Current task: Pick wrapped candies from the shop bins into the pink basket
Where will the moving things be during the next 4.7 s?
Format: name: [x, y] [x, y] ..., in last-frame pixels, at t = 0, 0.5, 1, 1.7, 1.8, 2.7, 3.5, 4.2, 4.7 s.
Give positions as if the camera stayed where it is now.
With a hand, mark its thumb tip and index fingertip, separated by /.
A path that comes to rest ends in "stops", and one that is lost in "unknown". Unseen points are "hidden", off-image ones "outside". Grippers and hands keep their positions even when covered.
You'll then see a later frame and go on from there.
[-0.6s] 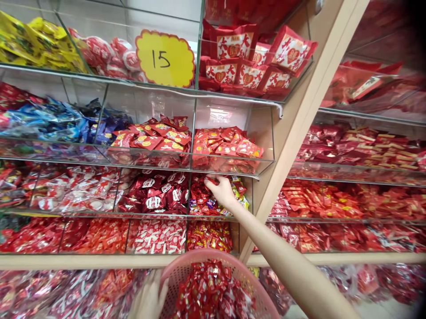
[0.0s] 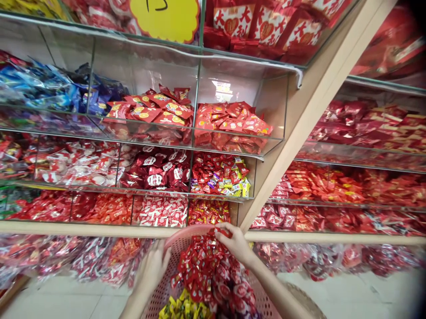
pink plastic basket: [208, 284] [209, 284] [209, 283] [209, 285] [209, 286] [210, 292] stops
small bunch of red wrapped candies: [223, 233] [211, 237] [209, 237] hidden hidden hidden hidden hidden hidden
right hand: [217, 232]/[214, 228] [207, 237]/[203, 231] [208, 237]/[206, 232] [226, 232]/[223, 228] [227, 234]/[224, 228] [210, 276]/[201, 267] [211, 277]/[209, 276] [226, 264]/[225, 266] [215, 267]/[218, 268]

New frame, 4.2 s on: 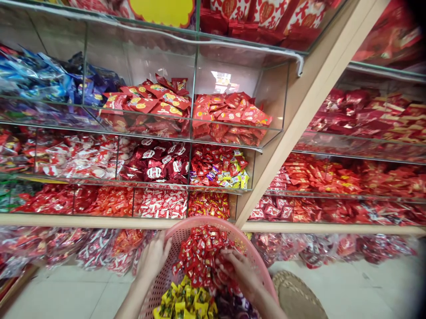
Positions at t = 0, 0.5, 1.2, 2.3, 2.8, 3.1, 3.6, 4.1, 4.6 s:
pink plastic basket: [210, 279] [210, 279] [211, 274] [210, 275] [209, 272] [209, 268] [209, 265] stops
right hand: [224, 252]/[224, 254] [214, 254]/[217, 256] [206, 255]/[203, 252] [211, 262]/[194, 247] [210, 229]/[204, 215] [213, 166]/[211, 156] [198, 158]/[199, 141] [201, 157]/[206, 143] [202, 157]/[203, 145]

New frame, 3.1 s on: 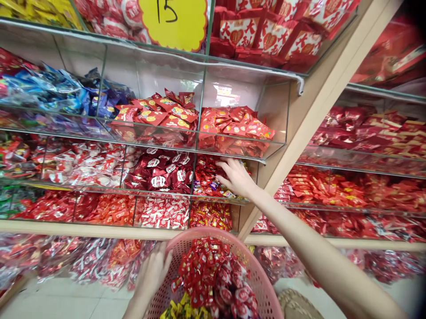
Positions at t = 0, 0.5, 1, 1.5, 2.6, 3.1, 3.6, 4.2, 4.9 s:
pink plastic basket: [212, 285] [211, 282] [211, 281] [212, 280] [211, 272] [211, 272] [211, 273] stops
right hand: [218, 177]/[215, 166] [201, 168]/[203, 150] [204, 166]/[210, 152] [206, 167]/[207, 154] [209, 160]/[209, 151] [207, 165]/[206, 160] [206, 170]/[203, 165] [205, 165]/[204, 158] [213, 164]/[206, 159]

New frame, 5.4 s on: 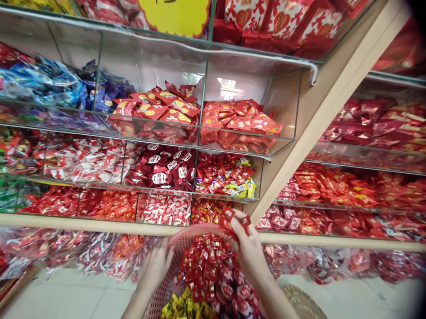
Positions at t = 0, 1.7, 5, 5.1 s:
pink plastic basket: [213, 284] [214, 293] stops

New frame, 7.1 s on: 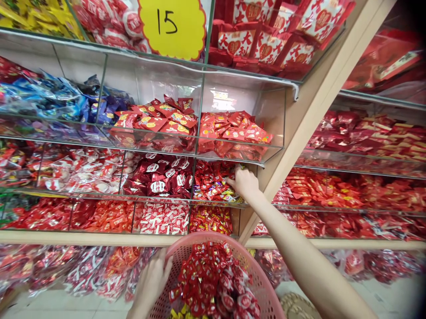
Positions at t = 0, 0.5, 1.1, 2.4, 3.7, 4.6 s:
pink plastic basket: [213, 288] [213, 289] [214, 288] [214, 293] [214, 300] [214, 301]
few red wrapped candies: hidden [238, 172] [250, 195] [239, 178] [231, 250] [227, 253]
right hand: [227, 178]/[237, 170] [237, 173]/[237, 168] [249, 184]/[249, 185] [235, 178]/[236, 178] [225, 241]/[222, 241] [223, 251]/[223, 249]

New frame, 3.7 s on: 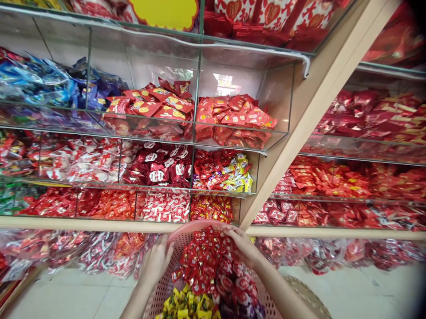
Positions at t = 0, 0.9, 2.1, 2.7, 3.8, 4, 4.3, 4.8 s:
pink plastic basket: [213, 282] [213, 283] [213, 283] [213, 280] [213, 266] [213, 265] [212, 263] [212, 261]
right hand: [224, 229]/[222, 229] [222, 238]/[223, 236] [222, 230]/[216, 221] [202, 240]/[197, 242] [214, 185]/[209, 182] [212, 183]/[209, 178] [220, 167]/[220, 164] [214, 168]/[211, 159]

